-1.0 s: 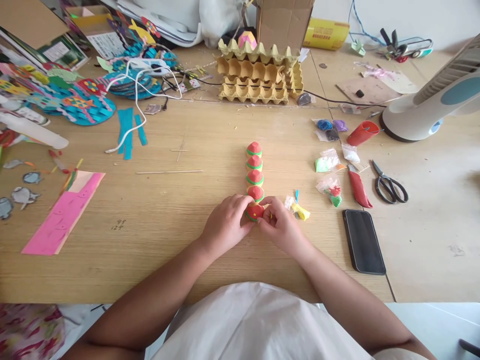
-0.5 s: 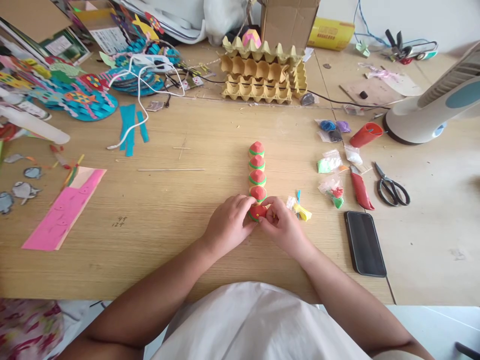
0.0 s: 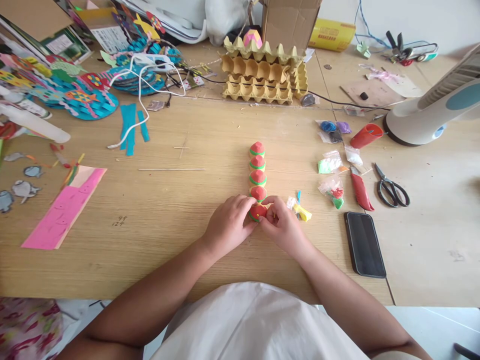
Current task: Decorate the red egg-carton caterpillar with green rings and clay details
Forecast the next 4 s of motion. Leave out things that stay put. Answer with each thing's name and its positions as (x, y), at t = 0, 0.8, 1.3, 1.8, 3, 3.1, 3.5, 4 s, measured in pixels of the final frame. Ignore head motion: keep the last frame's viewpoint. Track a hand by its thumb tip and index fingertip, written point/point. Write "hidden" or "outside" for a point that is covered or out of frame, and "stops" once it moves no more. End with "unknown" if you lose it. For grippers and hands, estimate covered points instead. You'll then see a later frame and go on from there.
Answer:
left hand: (253, 217)/(256, 206) (254, 220)/(258, 206) (253, 220)/(258, 207) (253, 218)/(258, 206) (254, 217)/(258, 206) (254, 217)/(258, 205) (257, 217)/(262, 204) (265, 220)/(265, 214)
right hand: (262, 220)/(261, 207) (259, 222)/(267, 225) (264, 217)/(264, 222) (264, 215)/(263, 220) (268, 215)/(265, 218) (270, 215)/(266, 216) (278, 205)/(275, 204) (272, 210)/(273, 201)

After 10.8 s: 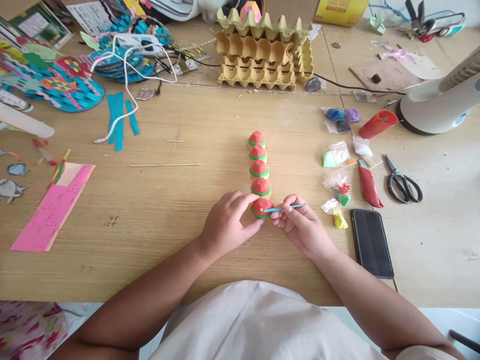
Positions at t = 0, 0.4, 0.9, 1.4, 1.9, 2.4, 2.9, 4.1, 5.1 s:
blue plastic sculpting tool: (284, 208) (284, 208) (291, 206) (294, 209) (289, 213) (288, 212) (279, 233) (318, 196) (312, 200)
left hand: (258, 213)/(260, 200) (258, 213)/(260, 200) (259, 213)/(260, 200) (261, 213)/(259, 202) (262, 218)/(265, 210) (260, 218)/(261, 219) (265, 235)/(274, 235) (256, 219)/(258, 200) (259, 213)/(260, 199)
right hand: (284, 205)/(286, 209) (285, 204)/(286, 210) (293, 202)/(295, 208) (294, 207)/(293, 209) (287, 212)/(285, 214) (288, 208)/(283, 214) (267, 245)/(264, 239) (307, 194)/(309, 201) (306, 197)/(297, 192)

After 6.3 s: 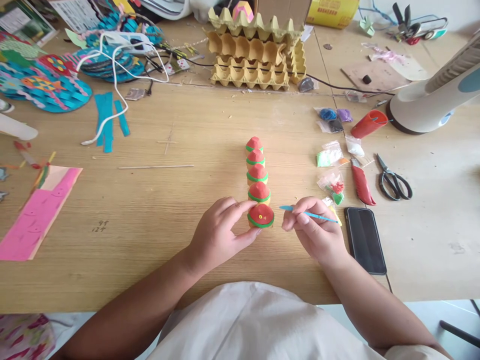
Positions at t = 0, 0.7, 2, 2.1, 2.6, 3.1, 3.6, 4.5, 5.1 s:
blue plastic sculpting tool: (308, 214) (292, 222) (288, 218) stops
right hand: (298, 214)/(291, 213) (283, 225)/(277, 222) (278, 218)/(285, 221) stops

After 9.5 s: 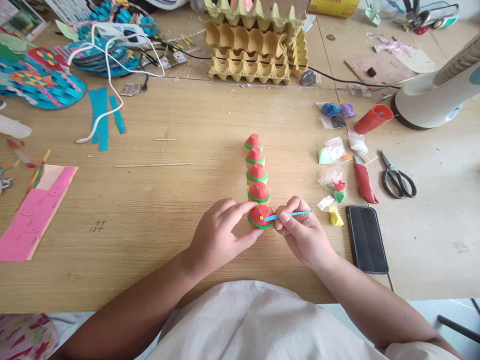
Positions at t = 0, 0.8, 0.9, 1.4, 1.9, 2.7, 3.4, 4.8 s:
blue plastic sculpting tool: (288, 215) (307, 218) (297, 224) (290, 229) (286, 228) (313, 194) (288, 211) (287, 210)
left hand: (257, 221)/(258, 208) (256, 221)/(257, 206) (257, 222)/(258, 206) (259, 223)/(261, 209) (258, 222)/(261, 210) (253, 218)/(255, 204) (259, 223)/(261, 209) (255, 211)/(253, 221)
right hand: (281, 213)/(286, 218) (290, 217)/(284, 218) (277, 224)/(274, 224) (275, 224)/(270, 223) (276, 223)/(268, 220) (302, 194)/(300, 197) (268, 222)/(267, 210) (268, 216)/(267, 210)

